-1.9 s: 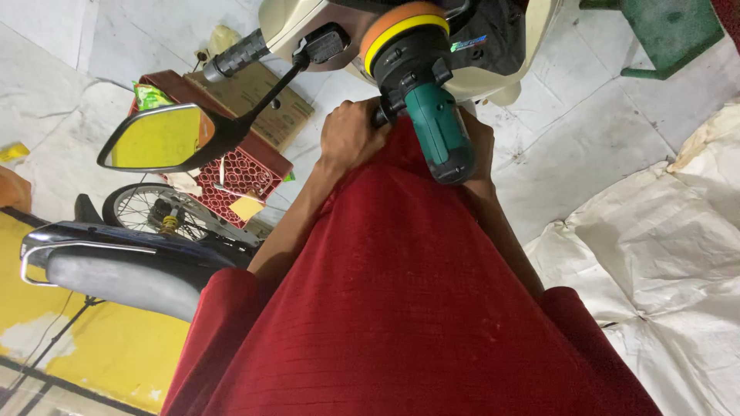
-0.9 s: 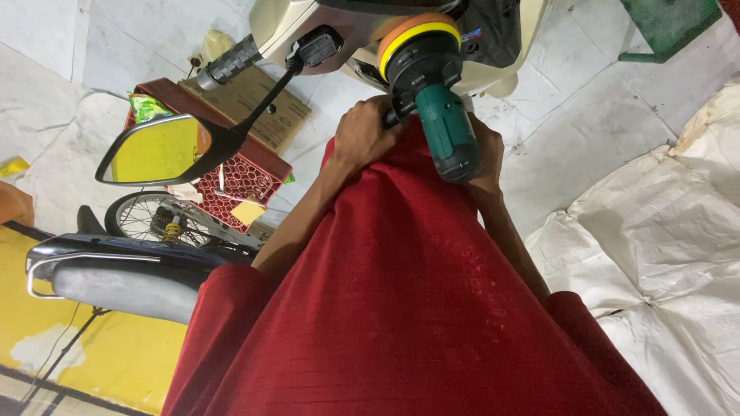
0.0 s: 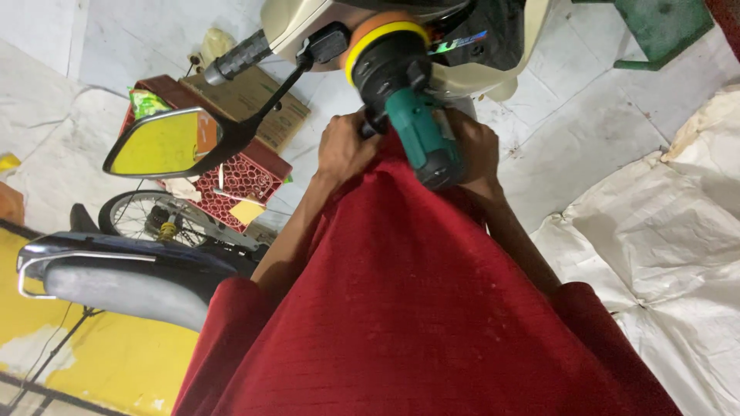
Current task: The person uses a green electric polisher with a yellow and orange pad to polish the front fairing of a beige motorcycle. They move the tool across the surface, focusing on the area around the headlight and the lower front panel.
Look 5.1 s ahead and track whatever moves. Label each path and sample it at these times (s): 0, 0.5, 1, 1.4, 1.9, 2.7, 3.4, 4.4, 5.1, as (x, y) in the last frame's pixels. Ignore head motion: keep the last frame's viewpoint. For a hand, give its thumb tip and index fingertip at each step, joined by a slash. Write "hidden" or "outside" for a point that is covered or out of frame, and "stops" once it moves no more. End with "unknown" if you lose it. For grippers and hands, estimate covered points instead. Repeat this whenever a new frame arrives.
green electric polisher with orange and yellow pad: (405, 102) (415, 94) (423, 95) (431, 95) (445, 91) (426, 98) (424, 91) (432, 93) (434, 94)
left hand: (378, 135)/(376, 124) (387, 123)/(390, 111) (393, 125)/(393, 113) (397, 124)/(400, 113) (408, 121)/(405, 110) (398, 128)/(395, 119) (395, 123)/(393, 115) (401, 122)/(401, 110) (404, 124)/(403, 106)
right hand: (430, 138)/(440, 111) (436, 126)/(449, 112) (443, 134)/(456, 121) (449, 133)/(461, 116) (456, 132)/(471, 106) (447, 135)/(459, 118) (440, 132)/(453, 110) (446, 138)/(461, 113) (449, 136)/(461, 118)

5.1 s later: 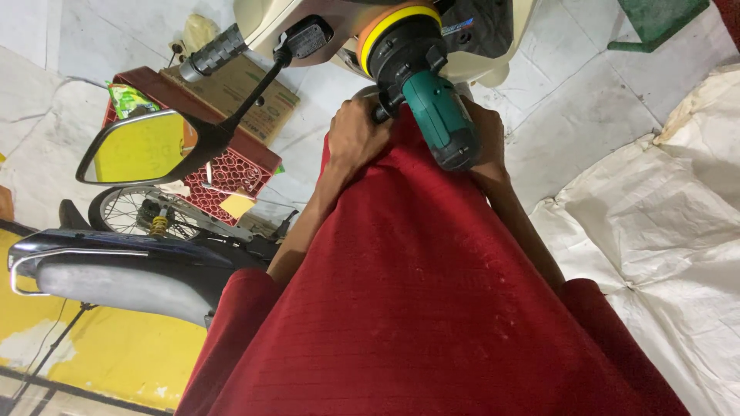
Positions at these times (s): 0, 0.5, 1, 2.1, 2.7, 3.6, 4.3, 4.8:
green electric polisher with orange and yellow pad: (420, 84) (421, 85) (428, 90) (456, 91) (495, 80) (480, 17) outside outside
black power cord: hidden hidden hidden (351, 130) (300, 159) (324, 134) (213, 83) (213, 83)
left hand: (389, 117)/(387, 98) (392, 115)/(388, 104) (397, 121)/(391, 107) (316, 60)/(323, 39) (317, 141)/(325, 143) (362, 130)/(356, 138) (401, 69)/(385, 51) (411, 35)/(392, 34)
right hand: (436, 128)/(448, 108) (429, 135)/(446, 99) (439, 141)/(443, 118) (438, 147)/(422, 130) (467, 124)/(448, 101) (467, 81)/(457, 62) (476, 59)/(486, 55) (484, 44)/(497, 35)

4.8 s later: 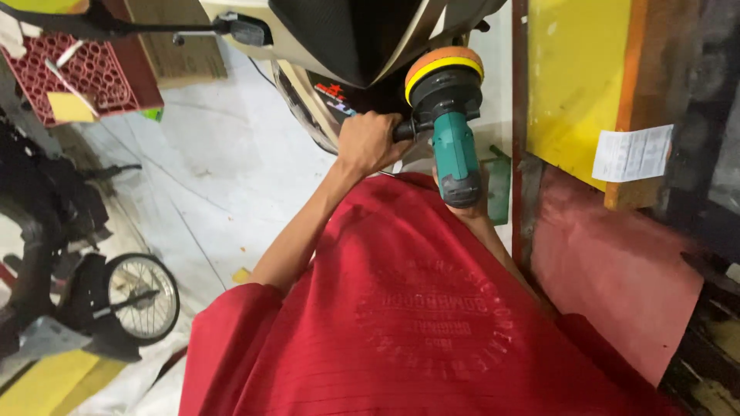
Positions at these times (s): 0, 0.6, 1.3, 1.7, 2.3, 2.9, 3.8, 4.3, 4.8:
green electric polisher with orange and yellow pad: (450, 125) (453, 124) (457, 122) (465, 126) (469, 123) (469, 136) (474, 139) (474, 137) (474, 125)
left hand: (410, 142)/(396, 129) (412, 146)/(398, 135) (414, 136)/(405, 118) (415, 150)/(399, 151) (411, 129)/(417, 111) (415, 135)/(419, 124) (432, 152)/(429, 123) (431, 155)/(431, 133) (425, 137)/(420, 122)
right hand: (436, 172)/(445, 171) (445, 165)/(456, 155) (446, 170)/(457, 164) (449, 169)/(457, 169) (448, 172)/(451, 171) (452, 176)/(460, 173) (458, 181)/(465, 176) (454, 174)/(466, 165) (451, 165)/(470, 153)

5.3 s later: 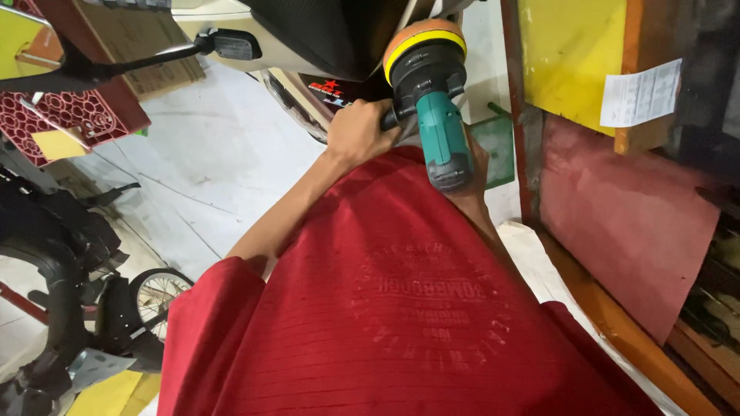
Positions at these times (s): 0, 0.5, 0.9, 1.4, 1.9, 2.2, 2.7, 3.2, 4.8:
green electric polisher with orange and yellow pad: (435, 104) (469, 81) (445, 98) (407, 123) (426, 110) (433, 102) (443, 93) (419, 107) (437, 96)
left hand: (397, 129)/(392, 114) (410, 101)/(417, 68) (405, 117)/(397, 99) (373, 147)/(370, 130) (386, 134)/(379, 115) (388, 126)/(384, 106) (387, 117)/(384, 100) (376, 134)/(374, 118) (391, 123)/(380, 105)
right hand: (438, 149)/(449, 142) (469, 138)/(465, 138) (439, 149)/(451, 137) (413, 161)/(423, 144) (423, 150)/(432, 136) (433, 154)/(444, 146) (453, 162)/(464, 146) (423, 150)/(433, 132) (441, 150)/(447, 150)

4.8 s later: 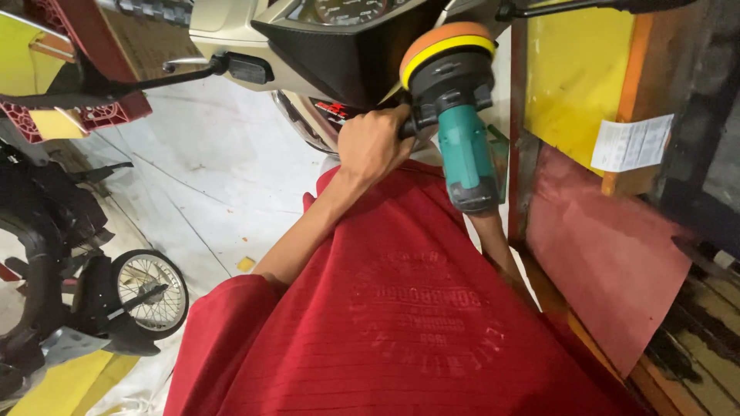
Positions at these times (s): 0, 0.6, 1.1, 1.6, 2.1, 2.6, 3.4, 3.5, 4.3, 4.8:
green electric polisher with orange and yellow pad: (457, 116) (450, 119) (448, 119) (444, 124) (443, 127) (444, 126) (445, 127) (445, 128) (450, 127) (438, 132)
left hand: (413, 138)/(405, 120) (404, 142)/(400, 126) (399, 152)/(398, 131) (398, 153)/(396, 127) (398, 152)/(395, 133) (401, 152)/(396, 130) (400, 152)/(396, 131) (400, 154)/(397, 131) (411, 151)/(408, 119) (389, 155)/(391, 130)
right hand: (452, 167)/(457, 167) (489, 166)/(471, 165) (490, 159)/(471, 153) (482, 157)/(463, 157) (456, 167)/(452, 168) (437, 169)/(450, 172) (438, 176)/(444, 164) (438, 177)/(443, 163) (437, 166)/(442, 167) (424, 175)/(430, 172)

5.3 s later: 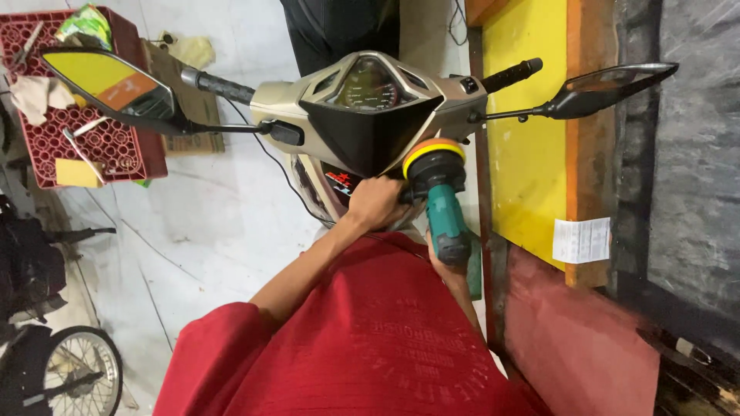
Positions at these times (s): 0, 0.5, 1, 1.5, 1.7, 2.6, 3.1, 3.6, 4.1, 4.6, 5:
green electric polisher with orange and yellow pad: (441, 196) (443, 196) (430, 203) (446, 199) (464, 192) (423, 224) (416, 236) (445, 254) (444, 254) (440, 263) (434, 260)
left hand: (407, 209)/(398, 196) (410, 206)/(407, 188) (402, 219)/(397, 204) (418, 208)/(415, 192) (438, 201)/(435, 185) (405, 241)/(399, 233) (403, 256)/(395, 250) (443, 258)/(434, 257) (436, 245)/(437, 258) (444, 262)/(441, 261) (422, 268)/(417, 263)
right hand: (428, 234)/(432, 233) (429, 241)/(438, 237) (434, 233)/(436, 225) (437, 243)/(452, 226) (446, 244)/(456, 234) (432, 257)/(445, 225) (421, 267)/(431, 253) (432, 276)/(429, 275) (429, 273)/(426, 270) (422, 283)/(420, 282) (424, 282)/(424, 277)

